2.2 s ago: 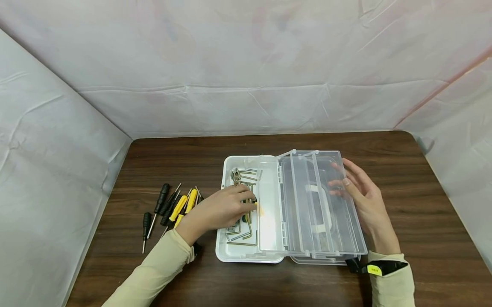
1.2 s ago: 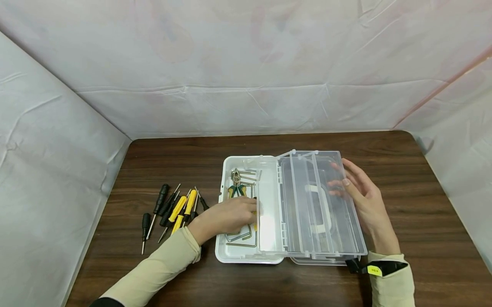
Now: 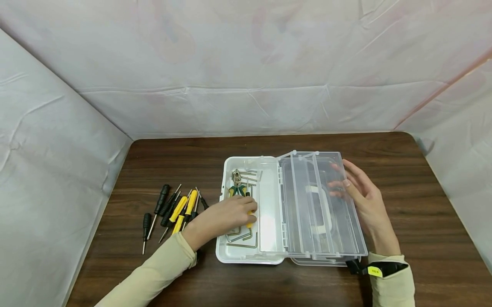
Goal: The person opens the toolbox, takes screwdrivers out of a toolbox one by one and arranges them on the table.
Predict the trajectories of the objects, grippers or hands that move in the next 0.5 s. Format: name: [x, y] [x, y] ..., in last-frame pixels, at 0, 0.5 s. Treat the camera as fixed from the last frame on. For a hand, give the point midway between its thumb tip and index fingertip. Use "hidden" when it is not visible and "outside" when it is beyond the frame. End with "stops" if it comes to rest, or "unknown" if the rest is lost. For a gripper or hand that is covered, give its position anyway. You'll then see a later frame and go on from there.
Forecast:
yellow and black screwdriver: [249, 219] [235, 203]
left hand: [247, 224] [235, 212]

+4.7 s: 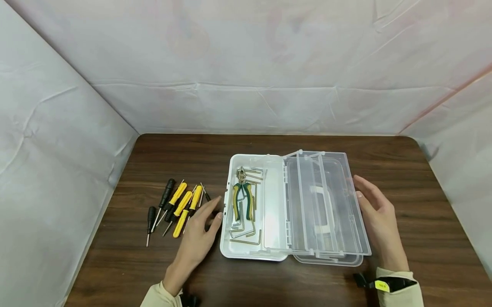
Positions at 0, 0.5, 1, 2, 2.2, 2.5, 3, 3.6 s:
white plastic toolbox with clear lid: [291, 208] [291, 208] [291, 208] [291, 206] [291, 206] [288, 204] [276, 202] [262, 201]
right hand: [357, 187] [353, 204] [351, 212] [359, 197] [354, 194] [342, 190] [313, 193] [268, 205]

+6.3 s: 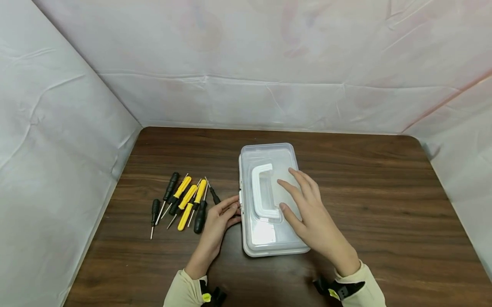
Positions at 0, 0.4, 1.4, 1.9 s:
left hand: [237, 201] [236, 201] [226, 202] [223, 197]
right hand: [279, 195] [291, 188] unknown

